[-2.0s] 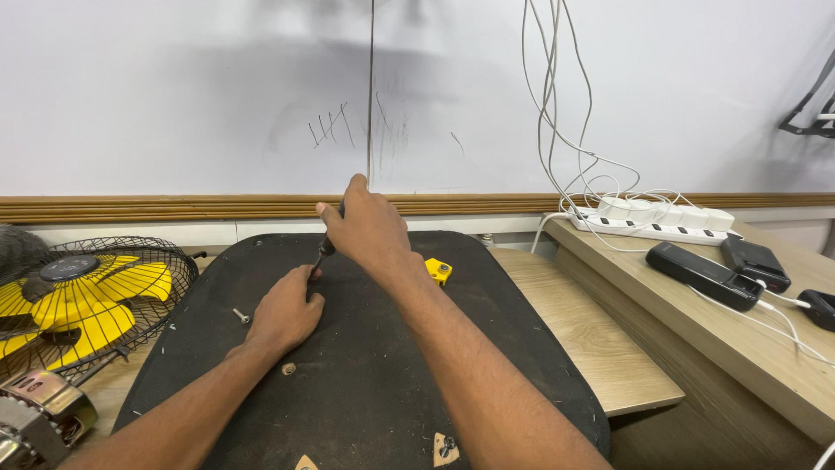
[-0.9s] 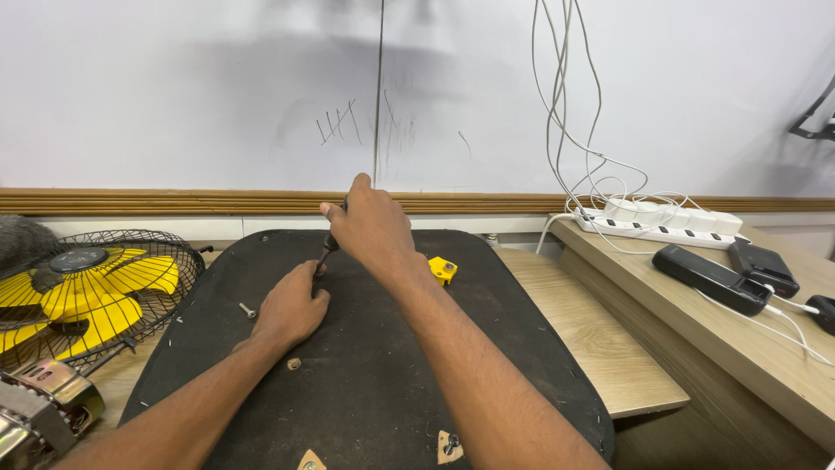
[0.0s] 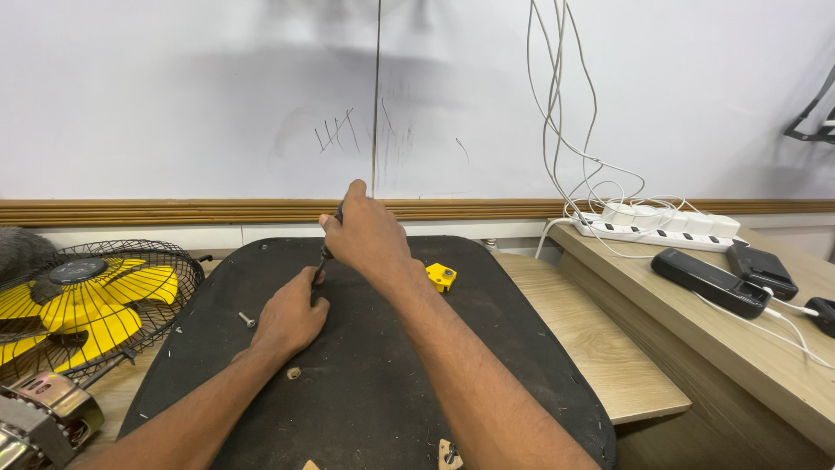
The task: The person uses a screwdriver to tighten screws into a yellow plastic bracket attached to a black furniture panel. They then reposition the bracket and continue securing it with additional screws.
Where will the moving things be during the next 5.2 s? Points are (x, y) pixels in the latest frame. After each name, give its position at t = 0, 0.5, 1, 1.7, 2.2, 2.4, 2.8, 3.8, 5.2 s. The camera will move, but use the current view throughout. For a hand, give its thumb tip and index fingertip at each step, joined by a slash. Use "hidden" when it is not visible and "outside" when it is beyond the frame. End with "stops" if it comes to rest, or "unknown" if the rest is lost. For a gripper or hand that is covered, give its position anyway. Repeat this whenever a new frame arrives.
right hand: (329, 223)/(351, 214) (327, 225)/(346, 214) (313, 217)/(345, 219) (309, 216)/(331, 204) (316, 220)/(336, 212) (323, 218)/(340, 213) (323, 223)/(336, 207) (333, 218)/(354, 217) (326, 221)/(338, 202)

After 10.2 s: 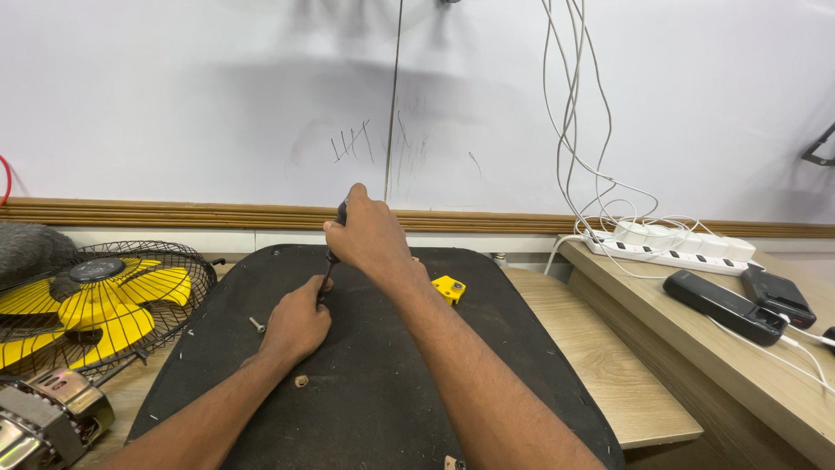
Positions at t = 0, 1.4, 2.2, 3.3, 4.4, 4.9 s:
right hand: (331, 225)/(353, 214) (324, 219)/(354, 213) (329, 223)/(333, 210) (316, 221)/(350, 215) stops

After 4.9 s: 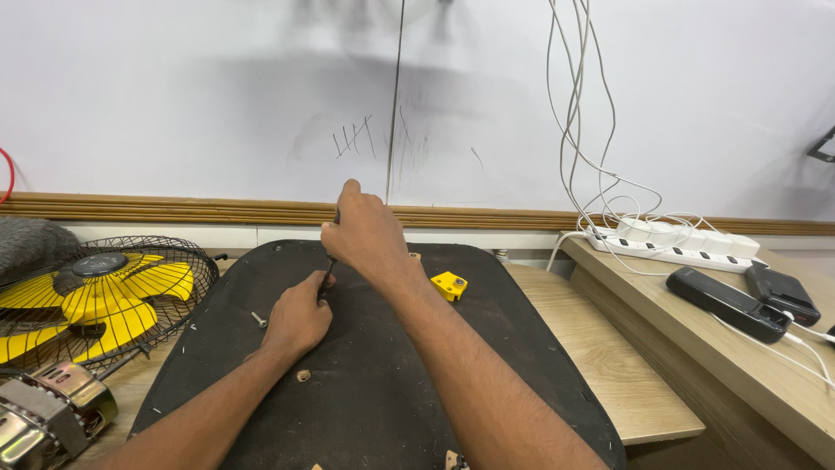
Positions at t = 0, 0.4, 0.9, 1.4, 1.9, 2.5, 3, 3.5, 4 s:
right hand: (339, 225)/(346, 213) (344, 234)/(341, 214) (330, 225)/(342, 214) (324, 225)/(344, 215) (322, 224)/(343, 219) (331, 218)/(357, 213) stops

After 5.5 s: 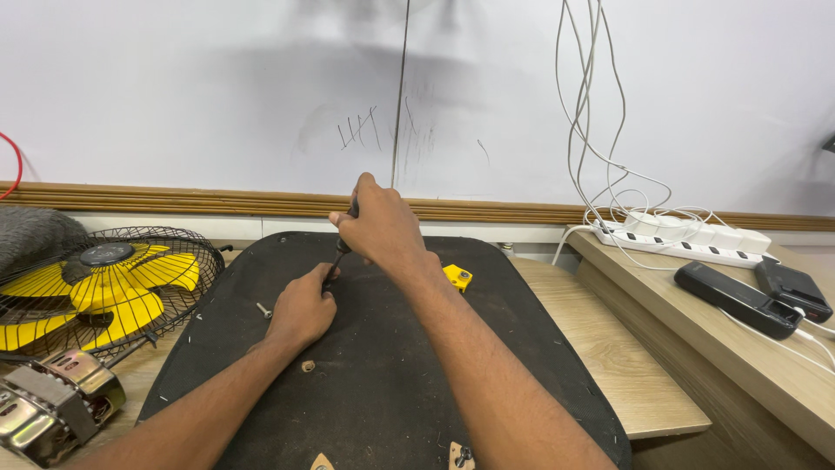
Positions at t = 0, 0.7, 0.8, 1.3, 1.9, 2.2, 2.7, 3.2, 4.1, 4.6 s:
right hand: (336, 218)/(359, 214) (333, 217)/(343, 197) (342, 222)/(340, 199) (336, 217)/(356, 203) (331, 211)/(358, 207) (340, 215)/(351, 191) (339, 216)/(351, 198) (348, 220)/(356, 200) (340, 216)/(351, 202) (343, 219)/(365, 212)

